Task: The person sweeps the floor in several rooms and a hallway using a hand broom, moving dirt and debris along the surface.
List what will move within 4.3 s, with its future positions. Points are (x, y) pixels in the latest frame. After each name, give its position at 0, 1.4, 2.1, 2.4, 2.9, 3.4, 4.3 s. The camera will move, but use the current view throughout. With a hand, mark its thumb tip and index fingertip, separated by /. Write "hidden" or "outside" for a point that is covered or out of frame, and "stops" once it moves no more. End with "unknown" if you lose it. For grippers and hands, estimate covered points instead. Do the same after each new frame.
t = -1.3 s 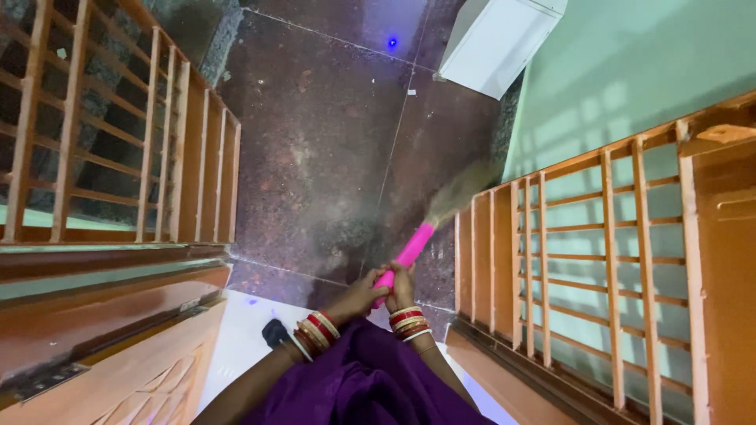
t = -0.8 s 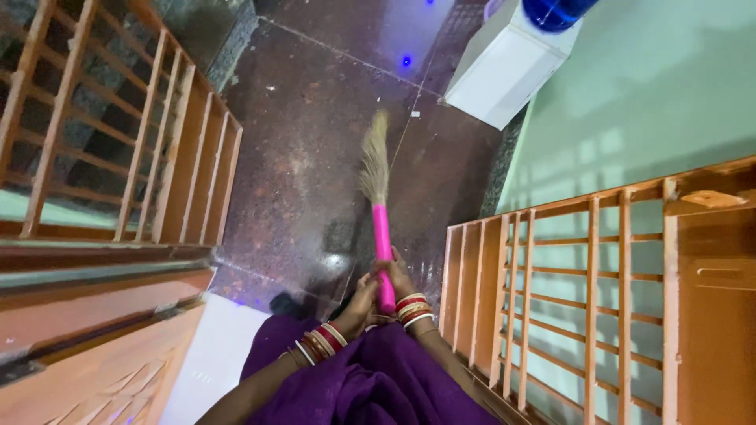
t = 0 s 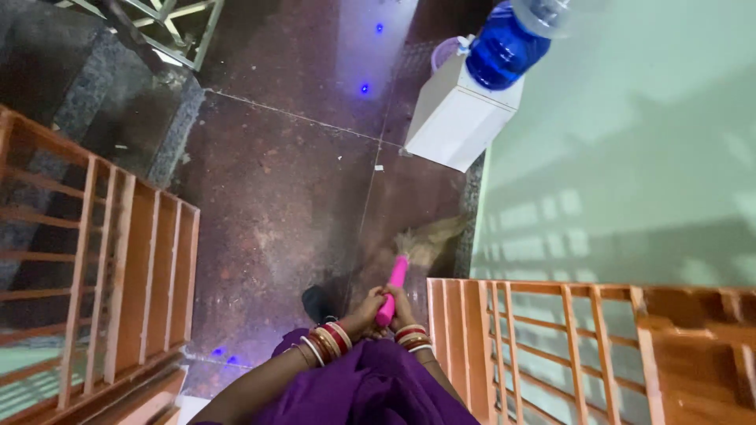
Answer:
grass broom with pink handle: (403, 257) (313, 169) (308, 151) (344, 220) (333, 151) (326, 148) (327, 68)
left hand: (386, 285)/(389, 284) (333, 196)/(333, 199) (388, 141)/(386, 146) (393, 161)/(401, 154) (383, 127)/(394, 126) (399, 109)/(405, 105) (366, 82)/(379, 87)
right hand: (385, 277)/(381, 278) (327, 196)/(323, 207) (376, 145)/(384, 154) (400, 160)/(392, 162) (376, 138)/(363, 138) (380, 132)/(357, 130) (349, 92)/(349, 93)

